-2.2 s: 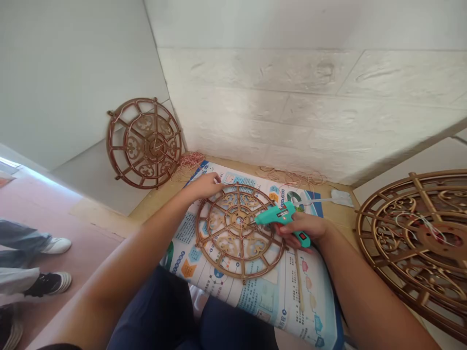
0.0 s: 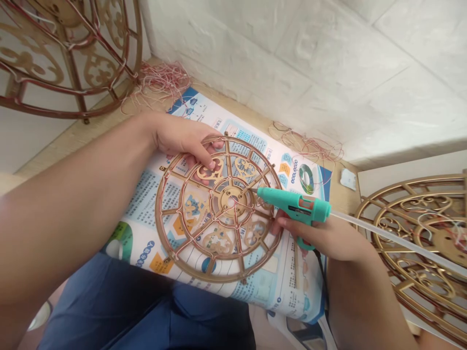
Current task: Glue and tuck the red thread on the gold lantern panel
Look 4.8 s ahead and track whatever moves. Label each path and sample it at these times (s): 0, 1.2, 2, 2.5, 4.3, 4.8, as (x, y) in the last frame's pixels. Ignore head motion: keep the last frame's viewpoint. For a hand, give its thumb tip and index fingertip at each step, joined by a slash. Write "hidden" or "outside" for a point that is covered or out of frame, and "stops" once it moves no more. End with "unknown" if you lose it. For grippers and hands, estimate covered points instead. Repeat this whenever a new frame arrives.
small round gold lantern panel: (222, 207) (223, 214) (220, 227) (219, 223) (220, 220) (222, 221)
teal hot glue gun: (298, 207) (330, 221) (295, 225) (285, 226) hidden hidden
left hand: (215, 176)/(218, 157) (210, 182)/(215, 154) (214, 186)/(221, 165) (214, 184)/(224, 168) (219, 178)/(223, 170) (222, 187)/(222, 173)
right hand: (275, 217)/(259, 195) (298, 232)/(293, 223) (277, 236)/(286, 246) (270, 239)/(276, 242) unknown

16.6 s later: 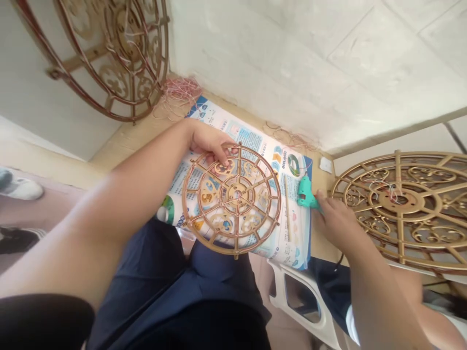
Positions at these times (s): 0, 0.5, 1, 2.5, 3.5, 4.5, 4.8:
long thin wooden stick: (287, 210) (287, 214) (340, 167) (287, 170) (280, 171) (284, 168) (282, 168)
right hand: (314, 207)/(314, 193) (286, 220)/(290, 228) (282, 174)/(283, 177) (228, 179)/(227, 182) (224, 181)/(226, 187) stops

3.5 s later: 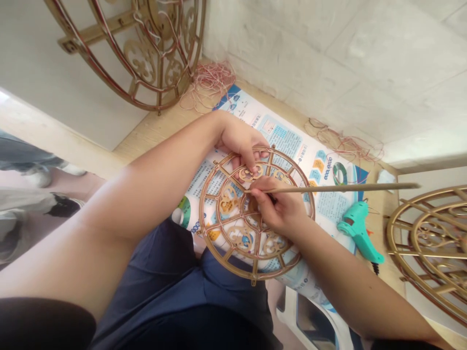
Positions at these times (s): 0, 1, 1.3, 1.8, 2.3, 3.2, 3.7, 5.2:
long thin wooden stick: (332, 189) (339, 186) (338, 185) (336, 186) (336, 178) (338, 182) (338, 181) (335, 179)

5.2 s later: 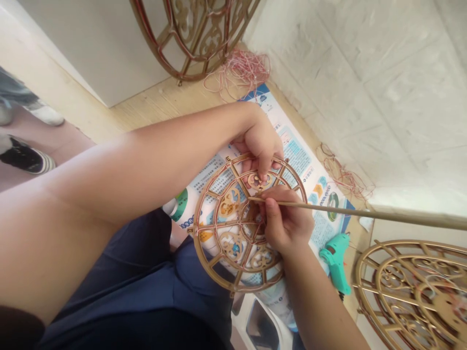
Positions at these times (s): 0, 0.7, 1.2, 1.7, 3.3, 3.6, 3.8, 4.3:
long thin wooden stick: (350, 212) (347, 213) (350, 203) (347, 214) (347, 204) (354, 200) (342, 199) (350, 210)
left hand: (266, 191)/(271, 172) (269, 197)/(271, 171) (265, 193)/(272, 170) (263, 186)/(272, 170) (274, 186)/(272, 178) (281, 152)/(279, 151) (292, 164)/(275, 164) (291, 163)/(271, 159)
right hand: (265, 200)/(260, 205) (260, 198)/(258, 206) (258, 199)/(263, 200) (264, 201)/(260, 200) (305, 189)/(290, 191) (309, 186)/(306, 185) (317, 180)/(314, 180) (315, 177)/(307, 174)

